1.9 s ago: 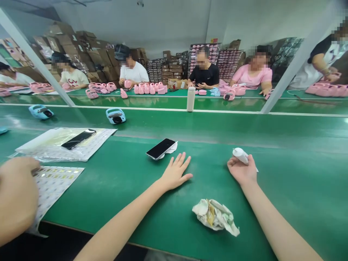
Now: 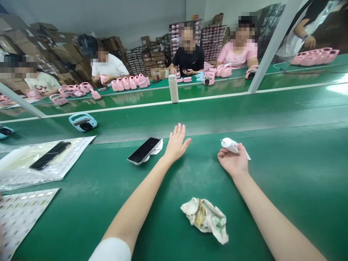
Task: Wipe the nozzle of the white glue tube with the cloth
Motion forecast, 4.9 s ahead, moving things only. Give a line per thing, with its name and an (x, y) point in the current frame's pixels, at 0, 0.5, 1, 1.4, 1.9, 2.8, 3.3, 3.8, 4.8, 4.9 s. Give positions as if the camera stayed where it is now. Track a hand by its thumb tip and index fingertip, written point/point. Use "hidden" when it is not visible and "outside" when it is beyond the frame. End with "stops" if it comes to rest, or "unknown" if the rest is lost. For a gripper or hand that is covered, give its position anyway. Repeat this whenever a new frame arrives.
white glue tube: (234, 148) (231, 147) (230, 146) (230, 145) (233, 150) (228, 145) (228, 138) (224, 141) (240, 174) (235, 177)
left hand: (191, 140)/(184, 127) (196, 138)/(187, 126) (184, 154)/(178, 138) (190, 163)/(184, 148) (188, 165)/(185, 150) (180, 146)/(179, 151) (194, 148)/(190, 140) (194, 147)/(189, 137) (196, 234)/(199, 186) (197, 233)/(200, 190)
right hand: (238, 145)/(234, 145) (235, 145)/(231, 145) (235, 142)/(229, 143) (234, 142)/(228, 142) (235, 145)/(231, 145) (233, 142)/(227, 141) (229, 131)/(222, 138) (228, 133)/(221, 140) (228, 176)/(226, 176) (223, 178)/(222, 178)

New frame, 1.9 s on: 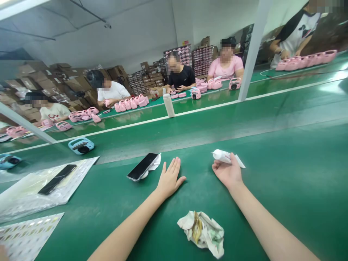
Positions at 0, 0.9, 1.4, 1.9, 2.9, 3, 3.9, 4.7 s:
white glue tube: (227, 158) (223, 154) (221, 147) (217, 151) (229, 183) (226, 186) (217, 185) (212, 182)
crumpled stained cloth: (202, 231) (202, 231) (202, 231) (202, 231) (202, 231) (202, 231) (206, 224) (185, 195)
left hand: (186, 177)/(182, 162) (176, 159)/(177, 164) (192, 159)/(188, 151) (192, 158)/(186, 149) (196, 252)/(198, 199) (197, 251)/(199, 203) (196, 234)/(198, 209) (185, 180)/(187, 184)
right hand: (229, 153)/(224, 154) (227, 151)/(221, 150) (221, 140)/(215, 147) (219, 143)/(215, 149) (219, 186)/(218, 186) (215, 188)/(215, 188) (206, 191)/(207, 194) (199, 185)/(197, 175)

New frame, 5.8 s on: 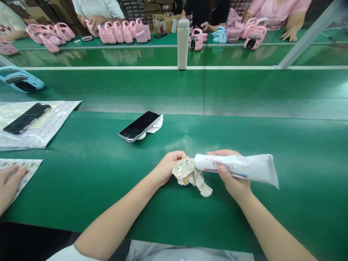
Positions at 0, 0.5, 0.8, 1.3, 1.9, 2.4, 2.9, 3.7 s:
white glue tube: (237, 167) (236, 166) (235, 161) (252, 160) (252, 156) (249, 151) (222, 153) (232, 149)
crumpled stained cloth: (191, 175) (190, 175) (191, 173) (192, 177) (196, 175) (203, 171) (200, 176) (197, 169)
left hand: (191, 161)/(186, 164) (191, 162)/(185, 165) (191, 159)/(185, 164) (191, 162)/(186, 164) (190, 152)/(193, 159) (190, 170)/(196, 148) (180, 159)/(195, 148) (178, 155)/(196, 151)
right hand: (217, 166)/(216, 156) (218, 164)/(217, 154) (221, 157)/(218, 153) (240, 157)/(234, 154) (247, 150)/(235, 150) (254, 143)/(238, 145) (230, 148)/(222, 148) (243, 146)/(227, 139)

